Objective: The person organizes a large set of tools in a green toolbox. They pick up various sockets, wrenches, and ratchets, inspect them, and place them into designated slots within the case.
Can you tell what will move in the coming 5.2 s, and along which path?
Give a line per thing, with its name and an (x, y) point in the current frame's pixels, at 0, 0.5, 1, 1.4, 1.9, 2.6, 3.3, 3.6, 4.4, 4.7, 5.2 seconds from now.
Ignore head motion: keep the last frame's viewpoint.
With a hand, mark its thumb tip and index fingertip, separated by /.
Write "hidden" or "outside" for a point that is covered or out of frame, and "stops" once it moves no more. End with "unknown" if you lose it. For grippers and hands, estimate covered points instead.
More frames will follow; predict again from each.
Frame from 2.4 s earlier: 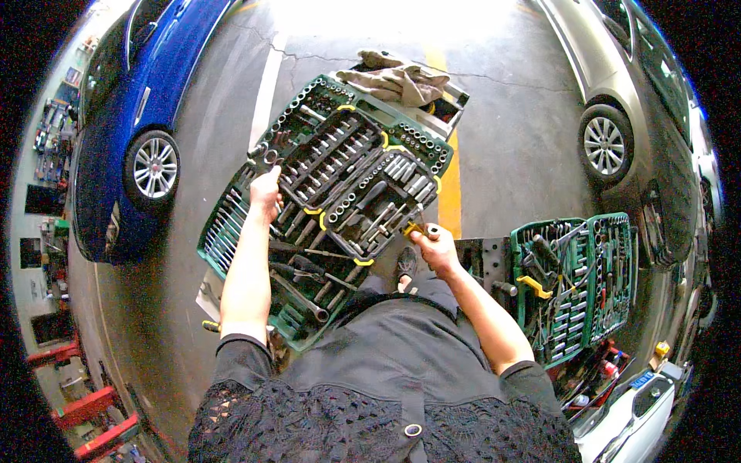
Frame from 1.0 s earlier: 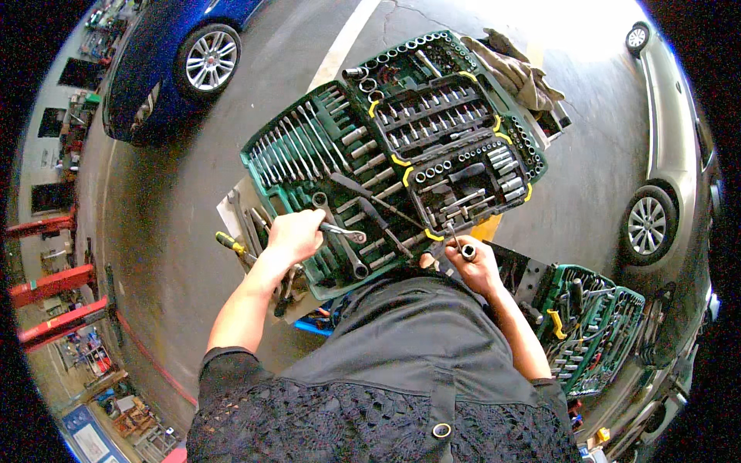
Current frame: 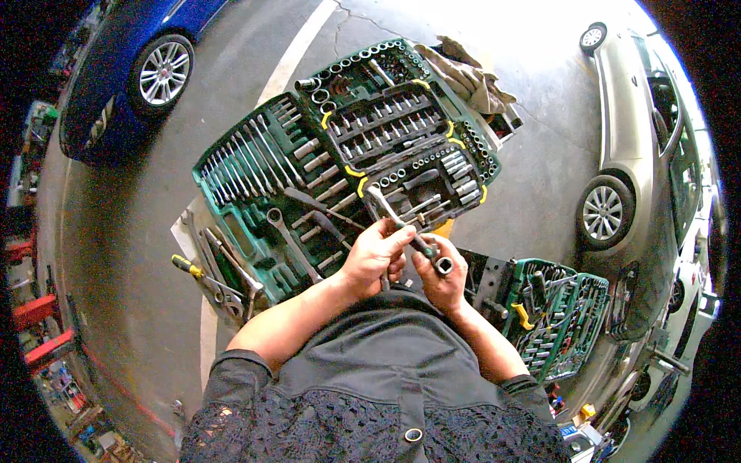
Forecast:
small ratchet with dark grip: (401, 223) (420, 204) (412, 201) stops
silver combination wrench: hidden (364, 265) (362, 264) (395, 243) (403, 232) (409, 161) (454, 221) (453, 232) (458, 247) (485, 225) (471, 152)
L-shaped socket wrench: (443, 266) (475, 207) (464, 194) (418, 243) (426, 227) (423, 164) (466, 216) (464, 228) (471, 233) (486, 223) (473, 164)
handful of small chrome sockets: hidden (371, 257) (372, 249) (378, 271) (382, 260) (354, 256) (360, 223) (379, 226) (325, 235) (328, 195) hidden
left hand: (410, 228)/(407, 232) (365, 233)/(379, 228) (365, 237)/(383, 216) (395, 261)/(409, 232) (394, 249)/(408, 235) (353, 241)/(362, 228) (355, 215)/(367, 195) (367, 205)/(390, 195) (322, 213)/(331, 197) (335, 167)/(340, 173) (349, 162)/(349, 171)
right hand: (417, 255)/(422, 238) (454, 199)/(450, 202) (439, 197)/(437, 193) (397, 255)/(390, 244) (404, 237)/(401, 235) (419, 175)/(412, 157) (450, 219)/(443, 205) (450, 234)/(440, 217) (451, 230)/(455, 226) (480, 204)/(477, 206) (466, 164)/(472, 168)

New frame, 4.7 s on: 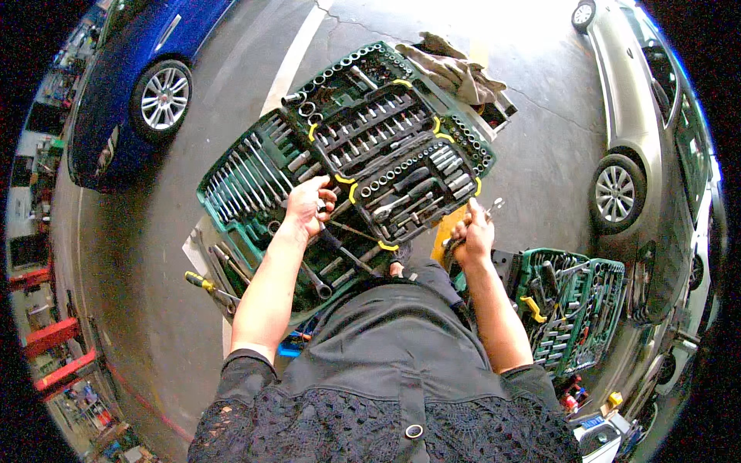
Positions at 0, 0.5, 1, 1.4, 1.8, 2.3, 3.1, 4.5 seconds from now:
small black and yellow socket case: (394, 162) (391, 161) (394, 162) (389, 155) (395, 162) (415, 190) (417, 188) (399, 188)
silver combination wrench: (480, 220) (459, 147) (494, 208) (469, 221) hidden hidden hidden hidden
L-shaped socket wrench: (482, 218) (463, 159) (489, 211) (445, 240) (441, 245) (447, 244) hidden (485, 216)
left hand: (324, 178)/(330, 183) (338, 171)/(339, 180) (334, 165)/(331, 164) (332, 162)/(325, 153) (338, 171)/(328, 154) (364, 220)/(368, 200) (385, 211)/(393, 218) (345, 238)/(368, 218)
right hand: (473, 200)/(471, 202) (455, 160)/(462, 163) (475, 197)/(473, 198) (459, 208)/(454, 214) (456, 208)/(449, 214) (480, 214)/(453, 214) (440, 225)/(441, 218) (465, 215)/(474, 195)

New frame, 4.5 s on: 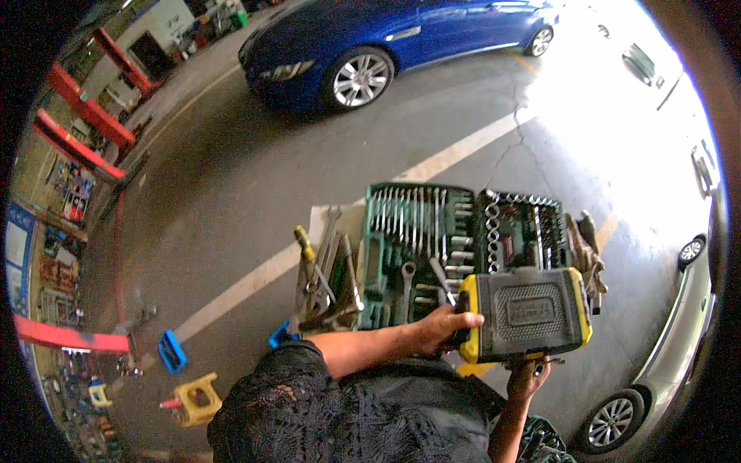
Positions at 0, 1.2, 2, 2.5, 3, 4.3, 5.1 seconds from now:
small black and yellow socket case: (527, 315) (321, 257) stops
silver combination wrench: hidden hidden hidden (474, 320) (494, 374) hidden hidden
L-shaped socket wrench: (538, 369) (509, 350) (440, 330) (470, 332) (482, 383) (506, 450) (524, 419)
handful of small chrome sockets: hidden hidden hidden hidden (434, 348) hidden (446, 322)
black-handled screwdriver: (443, 319) (443, 319) (430, 309) (454, 320) (481, 368) (490, 435) (538, 406)
left hand: (478, 321)/(488, 318) (302, 292)/(306, 305) (408, 318)/(401, 315) (463, 297)/(460, 302) (461, 341)/(457, 345) (455, 428)/(454, 421) (448, 328)/(453, 326)
right hand: (529, 360)/(540, 351) (493, 341)/(494, 338) (429, 333)/(439, 333) (450, 333)/(447, 337) (476, 372)/(466, 375) (501, 437)/(502, 432) (549, 407)/(546, 405)

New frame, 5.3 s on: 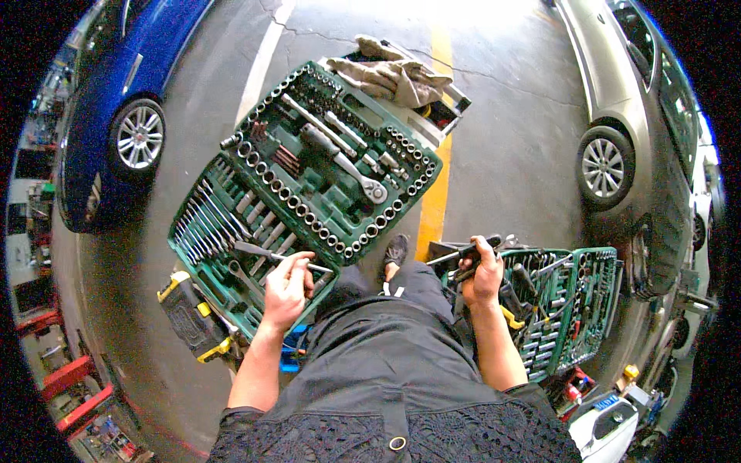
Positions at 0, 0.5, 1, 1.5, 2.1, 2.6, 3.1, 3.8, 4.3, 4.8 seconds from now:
silver combination wrench: (505, 243) (509, 231) (509, 233) (502, 220) (507, 209) (503, 210) (497, 203) (505, 192) (460, 153) (434, 206)
L-shaped socket wrench: (467, 273) (477, 263) (480, 262) (475, 252) (476, 241) (472, 243) (467, 240) (475, 230) (455, 175) (434, 226)
black-handled screwdriver: (467, 251) (479, 240) (481, 240) (474, 232) (475, 219) (470, 223) (464, 219) (469, 206) (430, 202) (383, 188)
left hand: (304, 261)/(314, 256) (395, 173)/(394, 171) (403, 172)/(401, 164) (402, 171)/(400, 166) (409, 169)/(401, 169) (401, 177)/(402, 174) (410, 169)/(404, 167) (379, 169)/(388, 169) (435, 227)/(417, 222) (388, 205)/(394, 219)
right hand: (481, 238)/(474, 240) (488, 230)/(486, 234) (486, 231)/(486, 235) (479, 222)/(476, 222) (486, 209)/(478, 210) (484, 211)/(476, 212) (475, 208)/(468, 208) (478, 197)/(477, 197) (440, 173)/(439, 171) (410, 230)/(409, 225)

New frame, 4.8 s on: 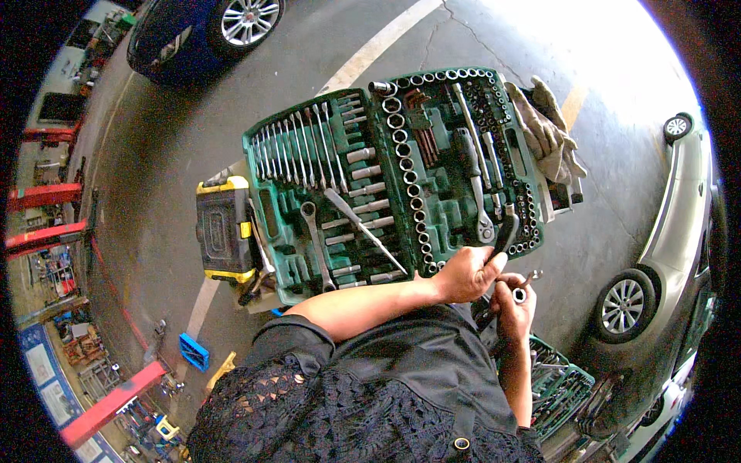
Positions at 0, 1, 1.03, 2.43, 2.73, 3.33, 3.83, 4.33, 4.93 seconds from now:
silver combination wrench: (529, 280) (372, 245) (369, 244) (487, 270) (478, 261) (443, 226) (425, 221) (457, 221) (432, 216)
L-shaped socket wrench: (519, 295) hidden hidden (497, 286) (487, 274) (452, 235) (430, 234) (463, 232) (436, 227)
black-handled screwdriver: (504, 238) (319, 205) (322, 204) (394, 161) (426, 189) (413, 177) (427, 161) (435, 173) (430, 166)
gray-handled long driver: (360, 227) (360, 227) (360, 227) (415, 186) (438, 214) (438, 217) (432, 203) (434, 213) (434, 213)
left hand: (502, 258)/(492, 267) (336, 206)/(333, 218) (338, 208)/(335, 220) (414, 162)/(410, 179) (443, 193)/(434, 211) (424, 187)/(417, 197) (432, 177)/(419, 172) (429, 190)/(422, 179) (428, 183)/(415, 170)
right hand: (499, 285)/(499, 280) (391, 259)/(397, 258) (389, 258)/(396, 258) (476, 283)/(482, 284) (466, 271)/(472, 271) (445, 241)/(455, 235) (438, 241)/(443, 239) (454, 236)/(466, 235) (437, 238)/(446, 237)

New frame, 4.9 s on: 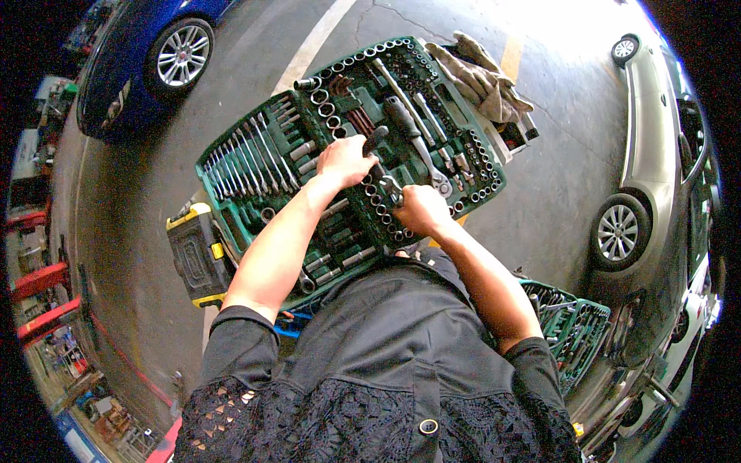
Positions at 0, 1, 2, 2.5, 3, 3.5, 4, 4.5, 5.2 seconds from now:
silver combination wrench: (389, 189) hidden hidden (466, 254) (463, 336) (458, 393) (464, 377) (469, 426) hidden
L-shaped socket wrench: (396, 198) hidden hidden (452, 268) (449, 346) (447, 401) (453, 415) (458, 428) (491, 339)
handful of small chrome sockets: hidden hidden hidden hidden (419, 307) (427, 357) (418, 384) (421, 347) hidden
black-handled screwdriver: (373, 142) (386, 144) (357, 129) (467, 236) (446, 293) (452, 342) (433, 371) (438, 330) (388, 252)
black-handled screwdriver with thick shaft: hidden hidden hidden (446, 362) (446, 362) (446, 362) (466, 367) (469, 402) (472, 299)
left hand: (375, 158)/(360, 150) (380, 161)/(367, 147) (368, 139)/(356, 141) (467, 242)/(455, 252) (445, 301)/(437, 303) (452, 346)/(444, 347) (437, 368)/(435, 374) (436, 335)/(441, 337) (393, 255)/(399, 262)
right hand: (399, 208)/(409, 206) (412, 205)/(416, 205) (430, 232)/(430, 227) (445, 269)/(448, 262) (441, 341)/(443, 342) (447, 401)/(450, 393) (459, 383)/(461, 385) (457, 417)/(456, 417) (477, 332)/(476, 330)

